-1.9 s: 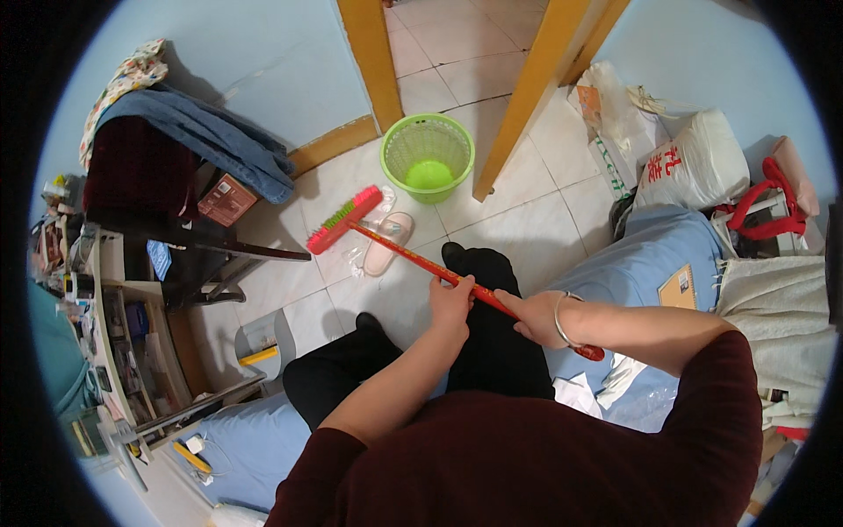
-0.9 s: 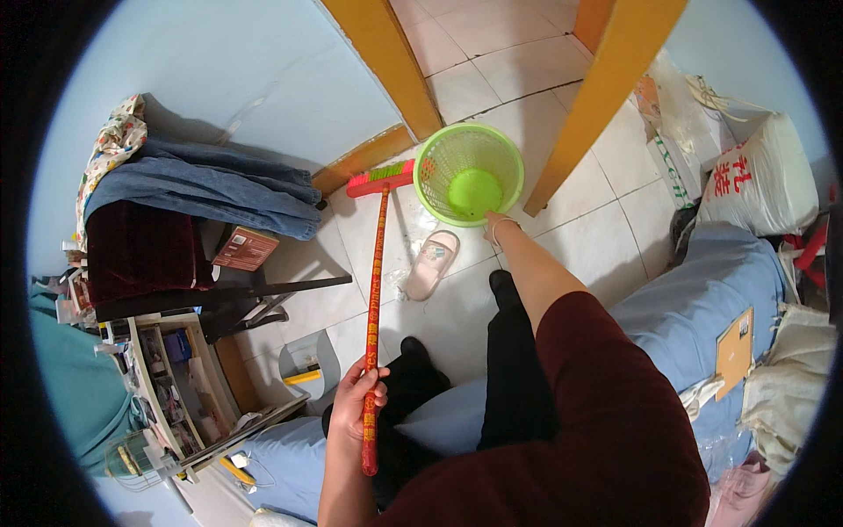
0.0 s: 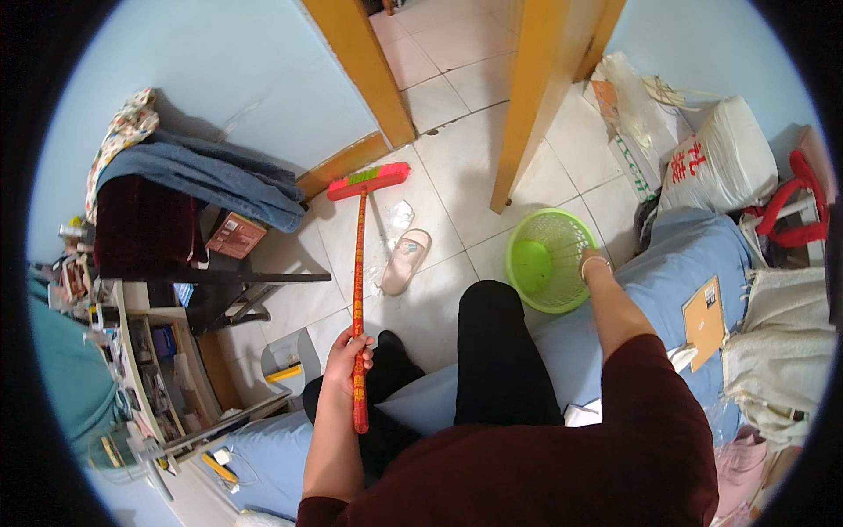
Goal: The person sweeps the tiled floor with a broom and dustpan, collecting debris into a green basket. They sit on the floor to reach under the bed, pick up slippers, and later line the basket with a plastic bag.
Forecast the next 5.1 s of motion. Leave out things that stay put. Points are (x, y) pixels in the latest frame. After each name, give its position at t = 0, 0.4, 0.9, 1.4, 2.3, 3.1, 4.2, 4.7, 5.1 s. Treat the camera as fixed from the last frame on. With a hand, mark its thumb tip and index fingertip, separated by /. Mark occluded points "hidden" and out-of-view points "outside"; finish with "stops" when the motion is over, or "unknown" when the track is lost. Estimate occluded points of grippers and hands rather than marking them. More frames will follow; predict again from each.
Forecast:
red broom with pink and green bristles: (360, 260) (353, 272) (337, 300) (357, 315) (621, 208) (490, 218) (578, 109) (483, 198) (426, 256)
yellow wooden door: (543, 86) (547, 49) (505, 25) (505, 33) stops
red broom handle end cap: (361, 422) (360, 430) (350, 475) (347, 473) (498, 280) (315, 357) (517, 161) (345, 372) (333, 386)
left hand: (362, 336)/(360, 330) (361, 342)/(361, 335) (347, 383)/(348, 377) (356, 386)/(360, 373) (566, 254)/(564, 241) (418, 308)/(422, 283) (550, 131)/(549, 134) (390, 313)/(395, 299) (320, 335)/(362, 339)
right hand: (577, 265)/(583, 247) (497, 97)/(553, 67) (429, 237)/(435, 208) (352, 356)/(356, 340) (574, 229)/(578, 220) (424, 246)/(437, 244) (546, 133)/(550, 131) (425, 262)/(426, 259) (398, 288)/(401, 279)

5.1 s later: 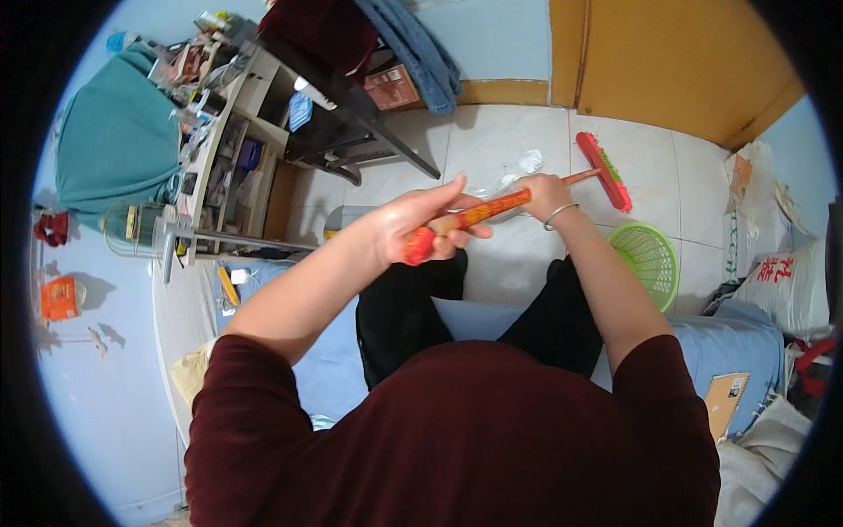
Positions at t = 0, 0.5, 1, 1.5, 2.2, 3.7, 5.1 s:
red broom with pink and green bristles: (564, 182) (513, 236) (545, 216) (538, 206) (535, 210) (566, 251) (623, 194)
red broom handle end cap: (418, 246) (437, 323) (397, 345) (422, 278) (426, 268) hidden hidden
left hand: (457, 180)/(485, 208) (427, 260)/(452, 278) (388, 325)/(411, 303) (434, 295)/(414, 236) (436, 280)/(428, 249) (515, 350)/(540, 318) (523, 201)/(520, 207)
right hand: (516, 203)/(523, 198) (514, 235)/(522, 230) (518, 237)/(532, 228) (507, 218)/(514, 213) (507, 219)/(514, 218) (568, 238)/(566, 248) (657, 277)/(646, 279)

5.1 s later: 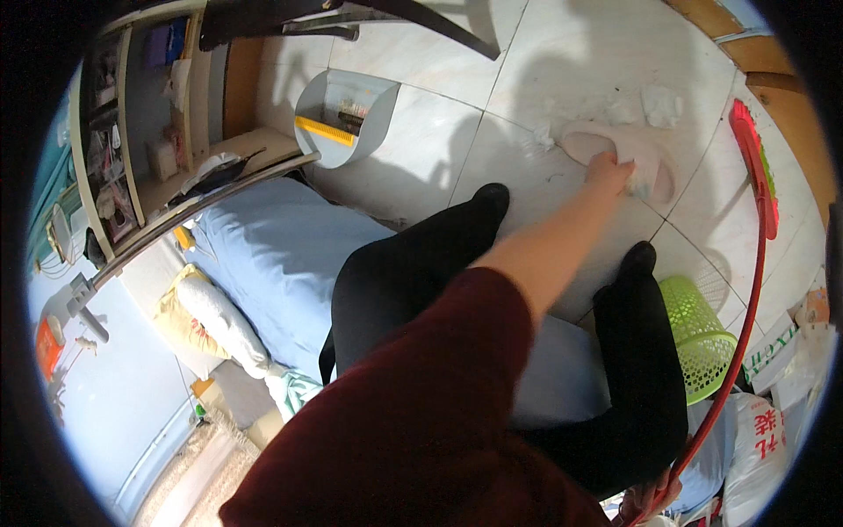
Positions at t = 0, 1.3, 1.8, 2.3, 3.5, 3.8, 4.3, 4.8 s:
red broom with pink and green bristles: (751, 316) (756, 302) (766, 296) (763, 325) (756, 366) (757, 362) (737, 384) (755, 386)
pink slipper: (619, 159) (333, 196) (412, 225) (431, 257) (450, 267) stops
pink slipper: hidden (371, 237) (371, 237) (371, 237) hidden hidden (387, 252) (406, 220)
left hand: (632, 168)/(621, 169) (336, 194)/(330, 197) (408, 240)/(403, 237) (433, 265)/(431, 265) (400, 230)/(397, 239) (383, 228)/(388, 233) (396, 237)/(400, 238) (396, 223)/(400, 222)
right hand: (680, 470)/(675, 455) (696, 474)/(683, 478) (705, 477)/(684, 481) (712, 474)/(698, 461) (715, 483)/(693, 481) (718, 473)/(698, 480) (715, 457)/(704, 449) (719, 492)/(710, 493)

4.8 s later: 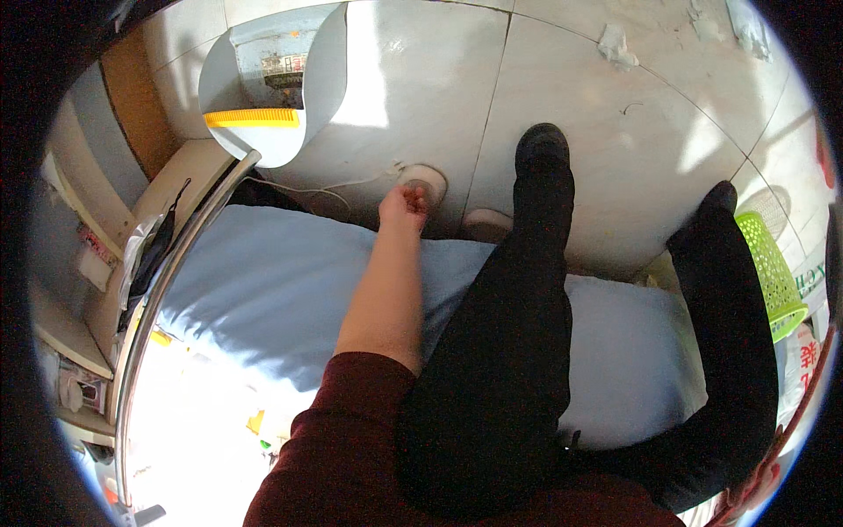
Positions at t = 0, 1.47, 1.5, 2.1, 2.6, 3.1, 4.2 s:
red broom with pink and green bristles: (817, 362) (827, 310) (829, 312) (830, 305) (703, 267) (553, 238) (546, 302)
pink slipper: (420, 191) (380, 201) (393, 201) (306, 341) (276, 411) stops
left hand: (400, 188)/(405, 184) (355, 196)/(348, 192) (364, 198)/(356, 192) (341, 294)/(316, 287) (337, 347)/(307, 349) (331, 356)/(313, 355) (330, 352)/(317, 352)
right hand: (778, 465)/(772, 461) (757, 452)/(764, 422) (758, 453)/(765, 421) (731, 472)/(751, 448) (758, 474)/(771, 435) (760, 360)/(755, 309) (700, 344)/(701, 294)

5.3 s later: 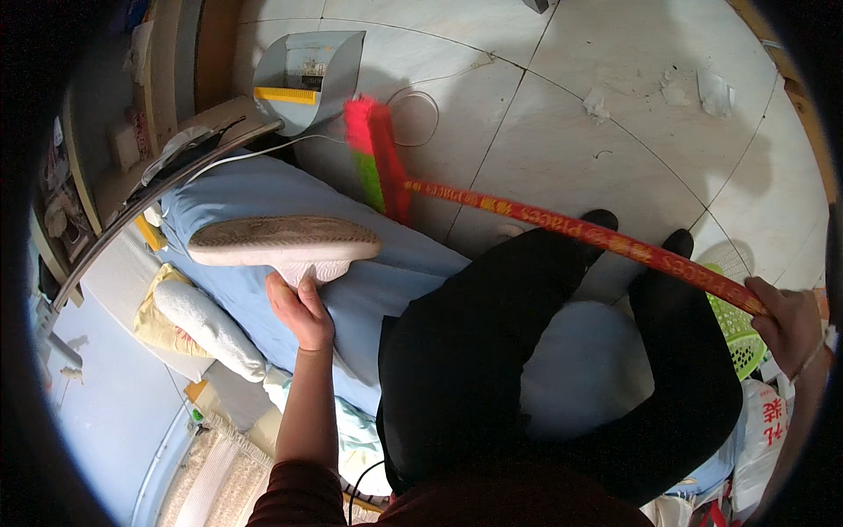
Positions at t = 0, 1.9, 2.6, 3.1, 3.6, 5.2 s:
red broom with pink and green bristles: (560, 225) (573, 204) (604, 220) (776, 272) (668, 243) (740, 228)
pink slipper: (286, 245) (290, 247) (285, 244) (288, 236) (286, 232) (460, 146)
left hand: (304, 275)/(297, 269) (302, 286)/(285, 272) (311, 274)/(300, 269) (322, 256)/(309, 261) (322, 247)/(309, 249) (450, 177)/(449, 172)
right hand: (756, 321)/(753, 280) (778, 288)/(767, 256) (770, 276)/(768, 240) unknown

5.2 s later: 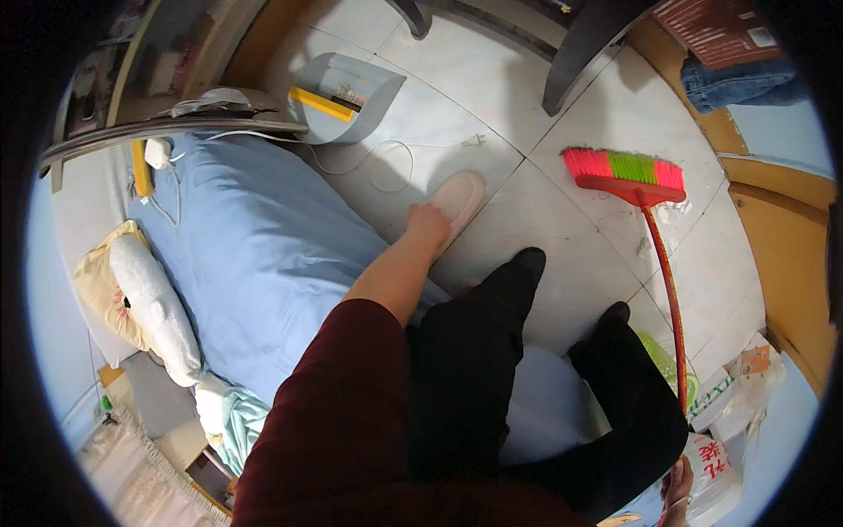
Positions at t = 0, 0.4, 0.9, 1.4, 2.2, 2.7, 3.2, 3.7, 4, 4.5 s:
red broom with pink and green bristles: (672, 296) (674, 274) (681, 284) (680, 277) (581, 210) (588, 247) (716, 331) (697, 321) (689, 313) (692, 330)
pink slipper: (453, 208) (419, 230) stops
white power cord with plug: (366, 158) (366, 158) (378, 146) (381, 177) (293, 205) (309, 218) (349, 193) (338, 188) (349, 187) (359, 178)
red broom handle end cap: hidden hidden hidden hidden (736, 487) outside hidden hidden hidden hidden
left hand: (437, 232)/(435, 229) (414, 239)/(413, 236) (406, 154)/(405, 148) (403, 167)/(403, 165) (301, 194)/(301, 186) (317, 200)/(316, 194) (341, 183)/(344, 178) (330, 207)/(331, 202) (347, 208)/(348, 203) (393, 171)/(402, 156)
right hand: (683, 457)/(673, 458) (683, 467)/(684, 460) (683, 466)/(683, 465) (685, 459)/(684, 459) (692, 364)/(704, 347) (680, 369)/(692, 357) (733, 465)/(739, 459) (707, 469)/(713, 460) (699, 469)/(707, 461) (699, 480)/(696, 477)

